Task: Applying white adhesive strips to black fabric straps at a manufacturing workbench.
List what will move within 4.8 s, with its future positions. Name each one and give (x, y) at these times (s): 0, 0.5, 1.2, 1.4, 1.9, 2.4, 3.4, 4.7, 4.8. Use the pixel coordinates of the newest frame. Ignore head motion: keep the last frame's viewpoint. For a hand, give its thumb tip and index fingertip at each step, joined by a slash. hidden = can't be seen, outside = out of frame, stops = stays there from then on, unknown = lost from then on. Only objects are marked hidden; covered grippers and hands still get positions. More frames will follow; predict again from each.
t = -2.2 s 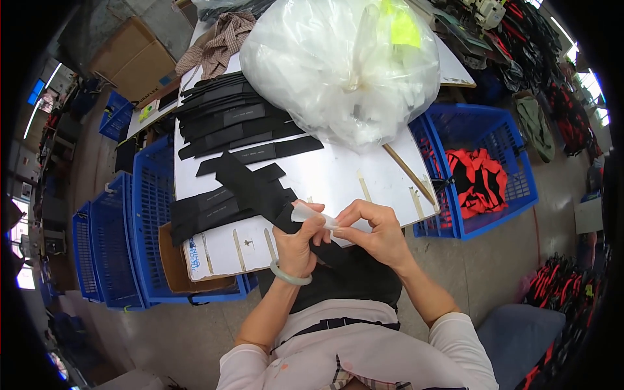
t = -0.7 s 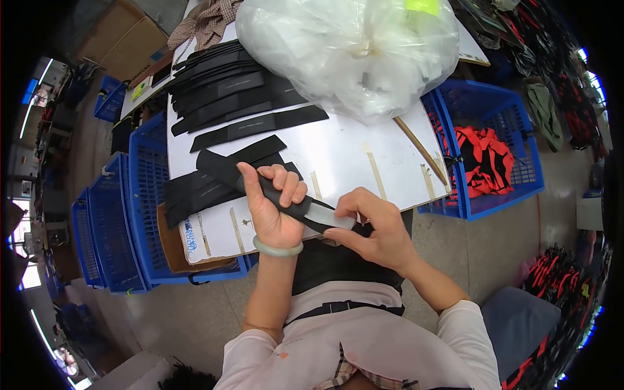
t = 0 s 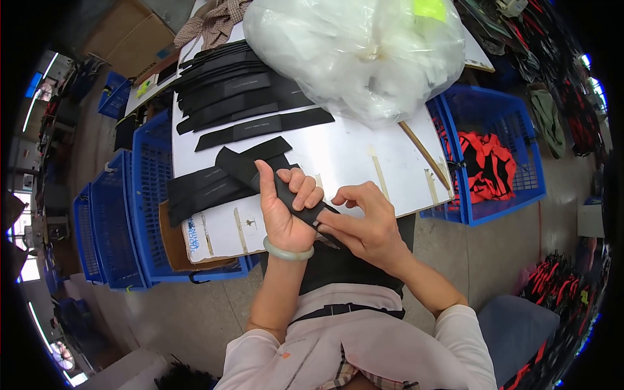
black fabric strap: (291, 198) (273, 191) (284, 193) (336, 192) (353, 204) (361, 206) (353, 208) stops
left hand: (252, 165)/(282, 182) (252, 168)/(282, 189) (303, 197)/(344, 183) (331, 217)/(331, 200) (345, 235)/(355, 205) (365, 233)/(373, 204) (369, 228)/(380, 205) (367, 235)/(368, 204) (367, 233)/(368, 204)
right hand: (329, 229)/(329, 217) (322, 246)/(315, 221) (357, 230)/(359, 219) (369, 197)/(374, 189) (393, 223)/(395, 203) (398, 219)/(401, 204) (399, 218)/(401, 204) (359, 175)/(355, 165) (376, 176)/(373, 166)

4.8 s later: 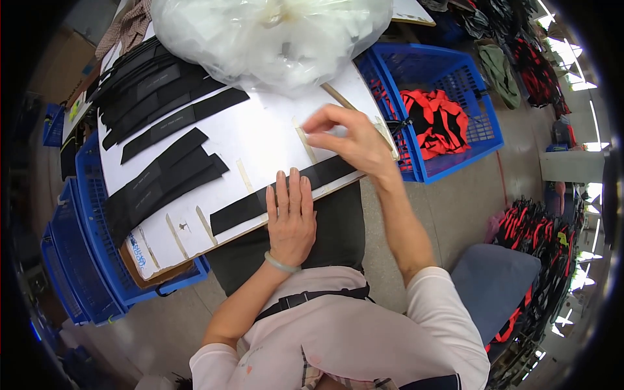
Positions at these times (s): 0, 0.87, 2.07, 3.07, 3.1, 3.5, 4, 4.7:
black fabric strap: (288, 190) (223, 201) (149, 185) stops
black fabric strap: (179, 119) (179, 119) (188, 156) (204, 157) (205, 158) (210, 165) (228, 182) (220, 165)
left hand: (312, 211)/(305, 180) (239, 203)/(244, 175) (171, 146)/(190, 131) (172, 135)/(192, 134) (170, 136)/(190, 133) (197, 140)/(216, 148) (206, 147)/(225, 173) (249, 159)/(255, 136)
right hand: (305, 148)/(301, 138) (346, 154)/(345, 147) (223, 173)/(235, 171) (240, 169)/(244, 155) (238, 170)/(242, 153) (244, 189)/(249, 169) (268, 46)/(281, 45) (285, 135)/(282, 140)

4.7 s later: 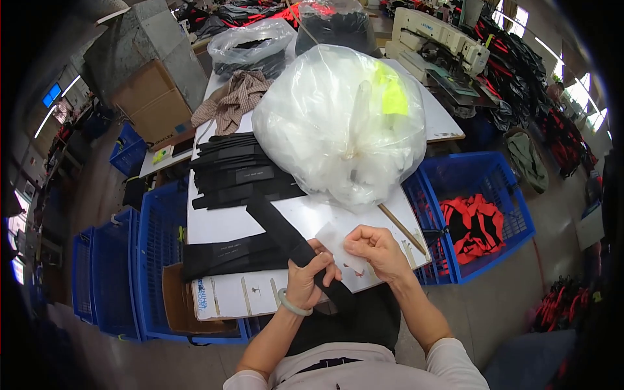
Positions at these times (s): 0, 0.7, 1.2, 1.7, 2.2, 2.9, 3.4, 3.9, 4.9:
black fabric strap: (302, 253) (300, 257) (295, 263) (295, 263) (292, 259) (285, 257) (278, 251) (299, 260) (345, 278)
white adhesive strip: (341, 244) (330, 263) (327, 279) (327, 280) hidden hidden hidden hidden hidden
left hand: (325, 253)/(329, 238) (336, 258)/(327, 262) (273, 230)/(289, 246) (273, 236)/(293, 251) (273, 235)/(292, 247) (263, 232)/(278, 245) (282, 243)/(309, 250) (317, 264)/(339, 250) (353, 299)/(360, 277)
right hand: (351, 240)/(348, 244) (332, 274)/(336, 268) (333, 289)/(346, 282) (329, 284)/(342, 278) (322, 286)/(332, 279) (316, 295)/(312, 274) (332, 289)/(334, 274) (344, 290)/(349, 282) (384, 283)/(383, 271)

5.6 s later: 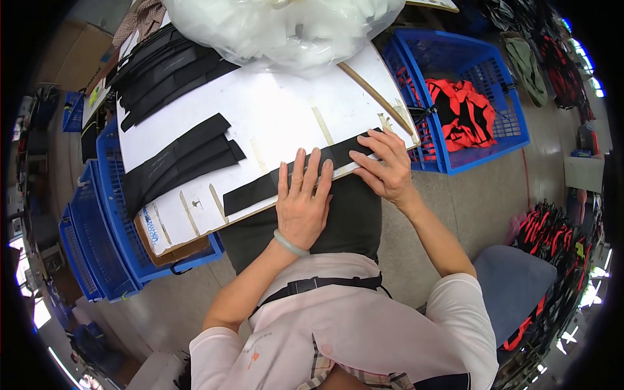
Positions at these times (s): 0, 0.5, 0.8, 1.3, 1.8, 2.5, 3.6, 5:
black fabric strap: (304, 171) (301, 173) (299, 172) (306, 171) (312, 171) (258, 197) (166, 161) hidden
black fabric strap: (174, 91) (174, 91) (174, 91) (174, 91) (174, 91) (174, 91) (167, 95) (145, 128)
left hand: (325, 198)/(330, 163) (327, 191)/(331, 165) (327, 190)/(331, 164) (336, 189)/(339, 159) (323, 198)/(330, 166) (255, 200)/(259, 179) (180, 163)/(164, 149) (146, 115)/(163, 106)
right hand: (358, 170)/(355, 155) (361, 168)/(359, 154) (360, 165)/(358, 152) (273, 191)/(261, 179) (312, 150)/(315, 139) (381, 120)/(382, 107) (188, 92)/(188, 88) (157, 37)/(170, 23)

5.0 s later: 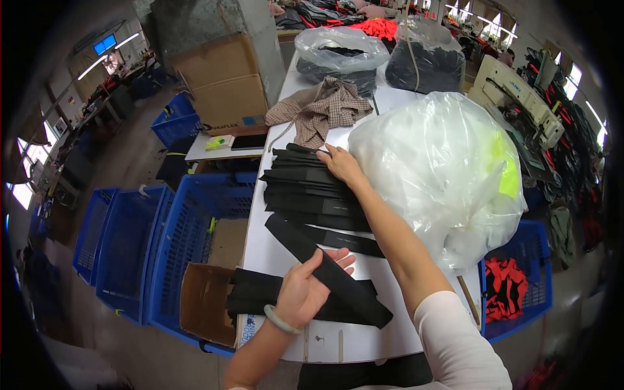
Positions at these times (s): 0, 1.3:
stack of black fabric straps: (312, 187) (332, 225)
left hand: (316, 249)/(336, 253) (321, 245)/(336, 228)
right hand: (316, 156)/(325, 147) (354, 284)/(357, 282)

